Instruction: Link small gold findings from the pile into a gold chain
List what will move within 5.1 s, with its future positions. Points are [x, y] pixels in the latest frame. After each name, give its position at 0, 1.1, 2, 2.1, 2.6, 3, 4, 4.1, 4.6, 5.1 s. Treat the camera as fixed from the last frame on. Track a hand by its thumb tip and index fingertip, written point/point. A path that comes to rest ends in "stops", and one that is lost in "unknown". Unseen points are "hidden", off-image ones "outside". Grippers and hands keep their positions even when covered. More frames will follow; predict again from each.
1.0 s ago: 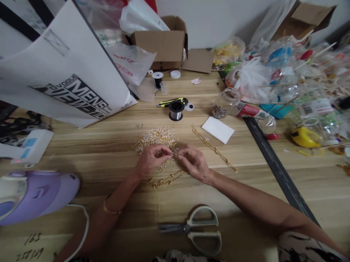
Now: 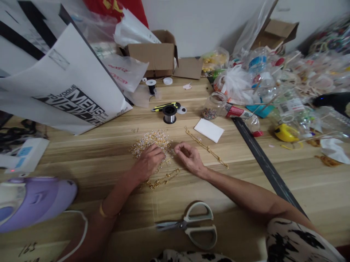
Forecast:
short gold chain piece: [173, 150] [173, 149] [173, 148] [174, 147] [180, 142] [179, 142] [178, 141] stops
left hand: [164, 157]/[164, 161] [159, 152]/[166, 152] [162, 152]/[165, 153] [164, 152]/[165, 155] [162, 147]/[165, 148] [168, 147]/[169, 150] [171, 145]/[170, 148] [171, 145]/[170, 148] [171, 145]/[168, 150] [163, 149]/[165, 150]
right hand: [175, 151]/[175, 153] [176, 149]/[176, 151] [176, 148]/[176, 151] [176, 148]/[176, 150] [181, 140]/[182, 143] [181, 140]/[181, 143] [180, 141]/[180, 144] stops

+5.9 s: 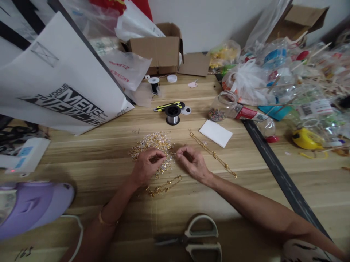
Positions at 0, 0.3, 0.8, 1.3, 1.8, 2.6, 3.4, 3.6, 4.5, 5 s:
short gold chain piece: [175, 153] [175, 153] [175, 153] [174, 157] [175, 162] stops
left hand: [165, 157]/[165, 159] [165, 158]/[165, 160] [166, 158]/[164, 161] [169, 159]/[168, 159] [169, 160]/[169, 163] [171, 162]/[170, 161] stops
right hand: [178, 155]/[178, 158] [178, 156]/[177, 159] [178, 156]/[177, 158] [177, 159]/[176, 161] [178, 164]/[176, 165] [177, 165]/[175, 166] [175, 165]/[175, 166] stops

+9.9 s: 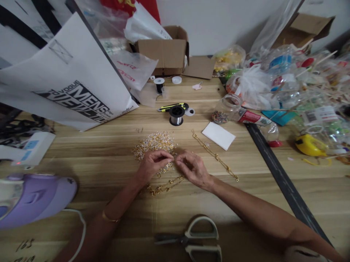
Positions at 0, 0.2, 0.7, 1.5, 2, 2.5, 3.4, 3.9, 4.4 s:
short gold chain piece: [174, 159] [175, 160] [174, 160] [174, 160] [173, 159] [174, 159] [184, 149] [187, 147] [187, 146]
left hand: [173, 161]/[173, 160] [173, 161]/[173, 161] [173, 161]/[174, 161] [173, 162]/[174, 163] [170, 159]/[171, 161] [167, 160]/[168, 162] [162, 155]/[164, 156] [164, 155]/[166, 157] [162, 154]/[163, 157]
right hand: [178, 162]/[177, 164] [178, 163]/[177, 165] [178, 163]/[176, 164] [177, 162]/[176, 165] [177, 162]/[176, 165] [177, 162]/[177, 164] [186, 147]/[187, 150] [190, 143]/[190, 148] [188, 145]/[190, 148]

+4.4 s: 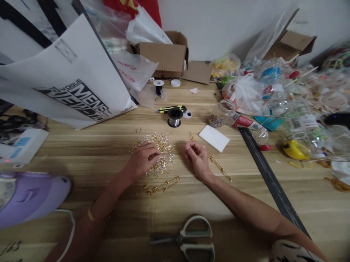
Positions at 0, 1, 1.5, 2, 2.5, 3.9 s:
left hand: [160, 154]/[161, 157] [161, 159]/[161, 164] [161, 157]/[161, 161] [163, 160]/[162, 162] [163, 163]/[159, 168] [164, 164]/[161, 171]

